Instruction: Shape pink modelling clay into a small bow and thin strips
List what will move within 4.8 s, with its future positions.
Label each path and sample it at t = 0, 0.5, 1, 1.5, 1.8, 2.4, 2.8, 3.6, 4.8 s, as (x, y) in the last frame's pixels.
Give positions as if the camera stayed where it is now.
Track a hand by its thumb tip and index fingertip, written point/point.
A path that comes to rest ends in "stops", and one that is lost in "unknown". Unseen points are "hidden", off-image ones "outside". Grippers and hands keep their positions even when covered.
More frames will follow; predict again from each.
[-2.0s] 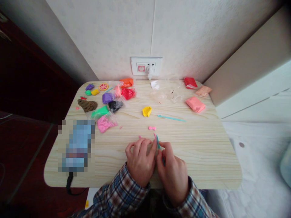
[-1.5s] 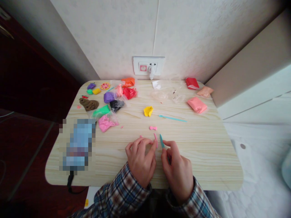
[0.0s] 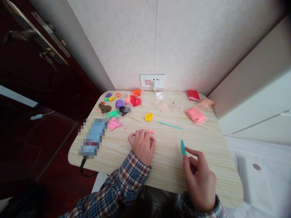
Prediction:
teal plastic clay knife: (184, 151) (182, 149) (180, 149) (184, 148) (183, 147) (185, 146) (178, 141) (184, 143) (181, 145)
thin pink clay strip: hidden (154, 141) (157, 143) (166, 151) (168, 149) (165, 149) (165, 148) (163, 153) (161, 149)
left hand: (152, 140)/(153, 139) (156, 142)/(155, 139) (157, 139)/(157, 143) (163, 149)/(163, 150) (166, 167)/(169, 161) (161, 155)/(164, 150) (163, 153)/(161, 152) (160, 148)/(160, 151) (158, 151)/(158, 150)
right hand: (185, 155)/(185, 151) (183, 155)/(183, 150) (181, 154)/(181, 150) (184, 153)/(184, 149) (185, 153)/(184, 145) (187, 152)/(183, 148) (173, 145)/(172, 139) (180, 144)/(179, 142) (179, 148)/(179, 150)

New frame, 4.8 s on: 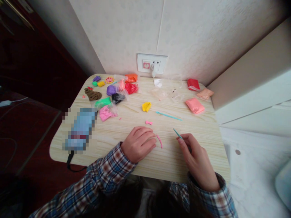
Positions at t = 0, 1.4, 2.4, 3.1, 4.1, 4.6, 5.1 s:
teal plastic clay knife: (180, 136) (176, 138) (173, 139) (172, 138) (172, 141) (172, 142) (172, 145)
left hand: (157, 143)/(156, 142) (159, 150)/(163, 141) (162, 148)/(164, 137) (161, 149)/(165, 138) (160, 149)/(165, 142) (162, 150)/(166, 145) (161, 150)/(166, 147)
right hand: (178, 140)/(177, 141) (182, 141)/(174, 133) (181, 143)/(173, 137) (180, 142)/(173, 136) (181, 144)/(172, 137) (181, 146)/(171, 139) (181, 148)/(173, 143)

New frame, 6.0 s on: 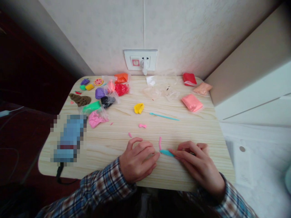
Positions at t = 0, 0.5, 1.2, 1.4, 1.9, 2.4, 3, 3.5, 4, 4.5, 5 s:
teal plastic clay knife: (170, 154) (170, 156) (169, 152) (169, 150) (168, 148) (167, 145) (169, 143) (169, 143) (170, 142) (168, 150) (169, 153)
left hand: (155, 161)/(160, 156) (154, 160)/(160, 156) (156, 161)/(161, 156) (156, 161)/(162, 156) (154, 158)/(161, 152) (155, 158)/(163, 152) (156, 159)/(163, 152) (156, 159)/(163, 153) (152, 155)/(160, 147) (151, 156)/(158, 151) (150, 155)/(156, 153)
right hand: (179, 157)/(168, 150) (181, 158)/(169, 149) (178, 154)/(168, 148) (178, 153)/(167, 147) (176, 151)/(166, 141) (176, 149)/(165, 140) (175, 147)/(167, 139) (175, 146)/(168, 138) (176, 145)/(168, 138) (177, 153)/(167, 145) (177, 157)/(167, 148)

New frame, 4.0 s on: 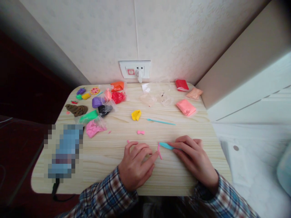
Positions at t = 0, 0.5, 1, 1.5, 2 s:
teal plastic clay knife: (169, 147) (168, 156) (168, 158) stops
left hand: (152, 161)/(159, 153) (151, 163)/(158, 157) (150, 162)/(155, 159) (153, 166)/(159, 165) (156, 171)/(161, 160)
right hand: (174, 150)/(167, 143) (176, 157)/(166, 150) (176, 161)/(166, 153) (176, 162)/(166, 155) (176, 162)/(169, 155)

